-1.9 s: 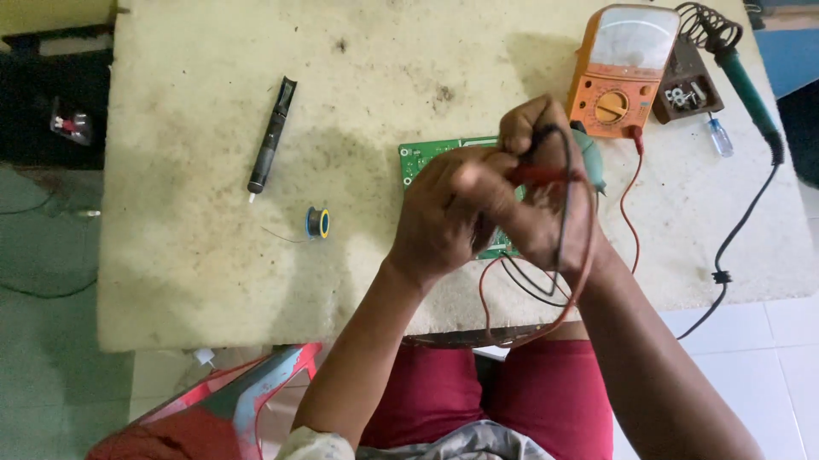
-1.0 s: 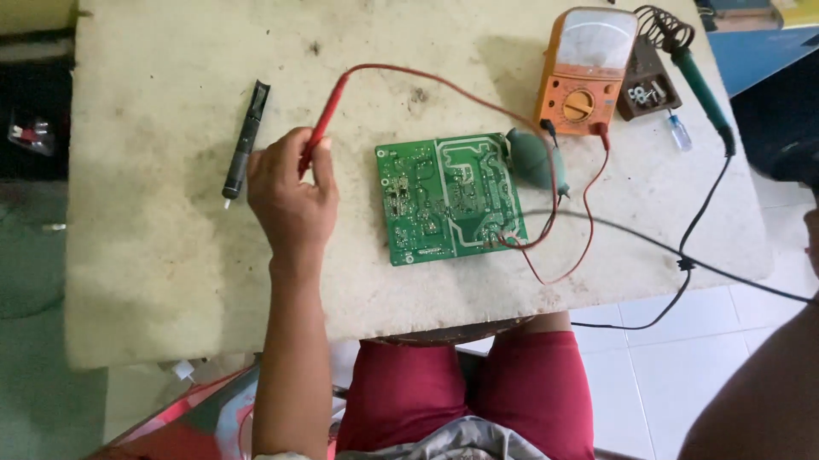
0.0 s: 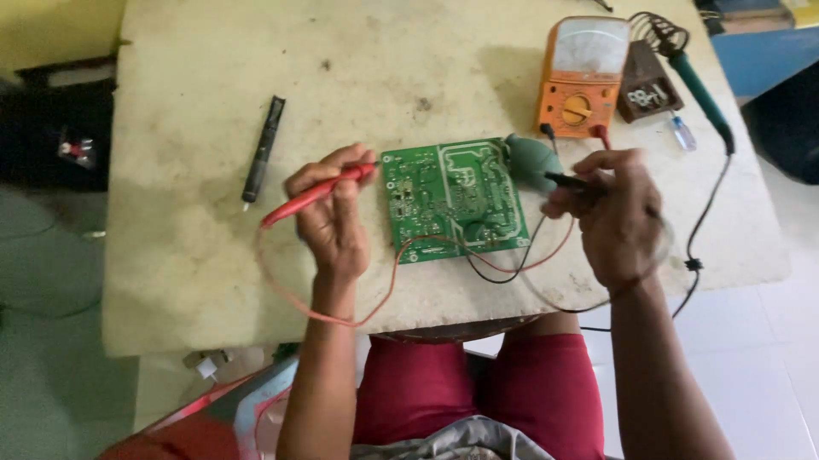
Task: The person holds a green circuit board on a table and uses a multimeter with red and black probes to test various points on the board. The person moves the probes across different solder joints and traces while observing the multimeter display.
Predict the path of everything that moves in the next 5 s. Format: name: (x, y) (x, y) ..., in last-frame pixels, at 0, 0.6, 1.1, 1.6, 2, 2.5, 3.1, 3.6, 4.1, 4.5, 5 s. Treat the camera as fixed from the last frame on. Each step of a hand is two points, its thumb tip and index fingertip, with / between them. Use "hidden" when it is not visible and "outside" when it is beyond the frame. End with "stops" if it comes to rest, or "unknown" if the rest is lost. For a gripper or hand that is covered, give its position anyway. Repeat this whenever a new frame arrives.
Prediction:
red multimeter probe: (317, 193) (351, 182) (350, 185) (349, 187) (355, 185) stops
black multimeter probe: (582, 187) (461, 191) stops
left hand: (345, 184)/(334, 174) (382, 178)/(361, 175) (377, 175)/(364, 176) (376, 177)/(364, 178) (383, 176)/(373, 178) stops
right hand: (626, 161)/(586, 170) (441, 188)/(440, 180) (441, 190)/(441, 187) stops

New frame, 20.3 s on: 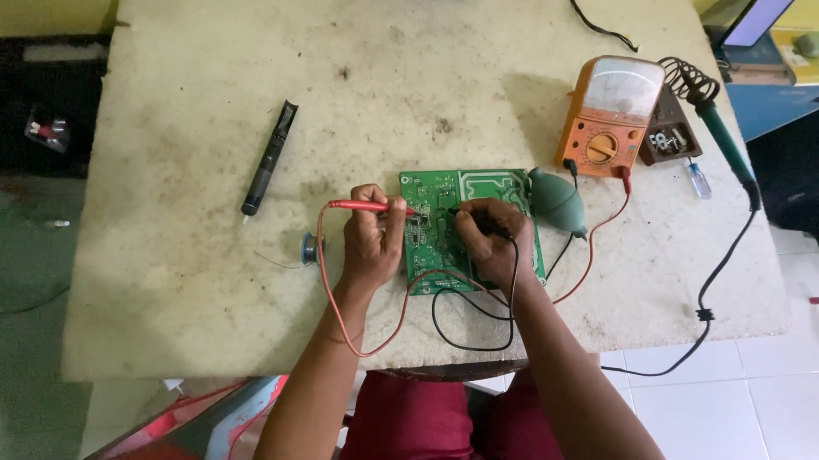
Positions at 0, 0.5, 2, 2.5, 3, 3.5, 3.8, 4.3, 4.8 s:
red multimeter probe: (371, 206) (371, 205) (375, 208) (375, 208) (374, 208) (376, 207) (374, 207) (370, 217) (385, 225)
black multimeter probe: (485, 222) (483, 222) (503, 255) (497, 247) (499, 227) (492, 225) stops
left hand: (399, 203)/(386, 204) (399, 202)/(386, 202) (403, 206)/(390, 205) (402, 205)/(390, 204) (401, 204)/(390, 203) (403, 204)/(392, 203) (403, 203)/(390, 202) (403, 212)/(390, 212) (417, 228)/(403, 227)
right hand: (459, 216)/(459, 214) (459, 215)/(459, 212) (486, 245)/(489, 237) (480, 239)/(482, 229) (479, 221)/(477, 209) stops

